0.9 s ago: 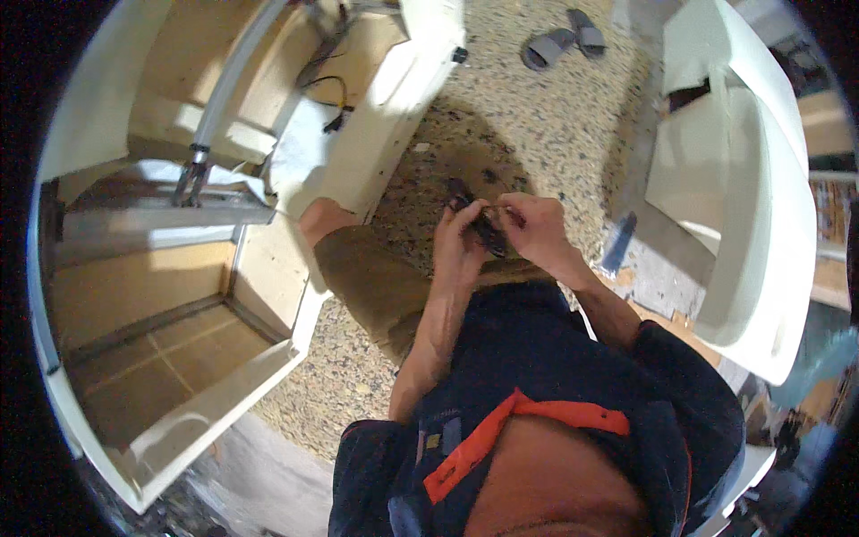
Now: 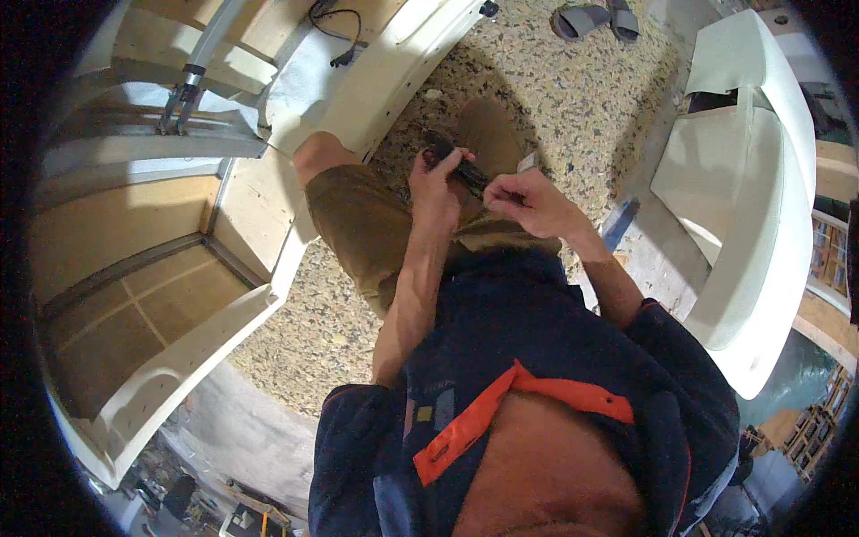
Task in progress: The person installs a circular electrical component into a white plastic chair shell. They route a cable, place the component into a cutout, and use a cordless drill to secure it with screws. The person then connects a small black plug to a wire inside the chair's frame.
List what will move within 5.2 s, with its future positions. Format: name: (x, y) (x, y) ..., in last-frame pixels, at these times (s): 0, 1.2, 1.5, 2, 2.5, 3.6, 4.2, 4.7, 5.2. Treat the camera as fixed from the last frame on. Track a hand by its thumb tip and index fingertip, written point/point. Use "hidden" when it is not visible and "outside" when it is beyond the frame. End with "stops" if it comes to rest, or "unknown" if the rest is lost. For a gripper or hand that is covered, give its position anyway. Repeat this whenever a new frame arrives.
black power cable with adapter: (463, 170) (372, 205) (369, 263) (341, 288) (355, 288) (405, 196) (370, 225) (333, 202) (279, 227)
black connector wire with yellow tag: (342, 30) (342, 30) (342, 30) (342, 30) (342, 30) (342, 30) (337, 29) (346, 2) (297, 86)
left hand: (460, 155)/(451, 147) (139, 293)/(135, 287) (132, 399)/(133, 393) (185, 386)/(187, 376) (238, 490)/(241, 488) (372, 200)/(365, 196) (369, 254)/(355, 238) (337, 212)/(325, 179) (278, 218)/(280, 186)
right hand: (497, 195)/(495, 190) (586, 190)/(584, 191) (601, 173)/(601, 166) (391, 300)/(385, 285) (553, 100)/(550, 95) (367, 193)/(349, 178) (343, 54)/(344, 49) (355, 39)/(350, 32) (311, 130)/(297, 118)

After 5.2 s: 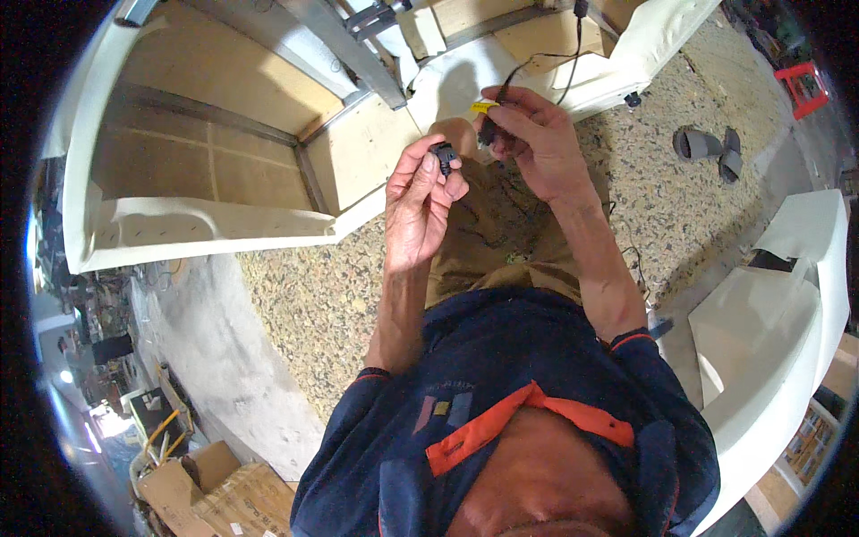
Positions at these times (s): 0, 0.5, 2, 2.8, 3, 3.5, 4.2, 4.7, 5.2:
black power cable with adapter: (446, 161) (421, 167) (471, 155) (677, 273) (677, 273) (677, 273) (677, 273) (677, 273) hidden
black connector wire with yellow tag: (517, 74) (498, 86) (559, 87) (638, 92) stops
left hand: (426, 158)/(438, 136) (404, 164)/(417, 148) (472, 173)/(463, 166) unknown
right hand: (497, 112)/(487, 96) (459, 125)/(456, 115) (492, 130)/(497, 133) (509, 114)/(516, 73) (462, 38)/outside unknown

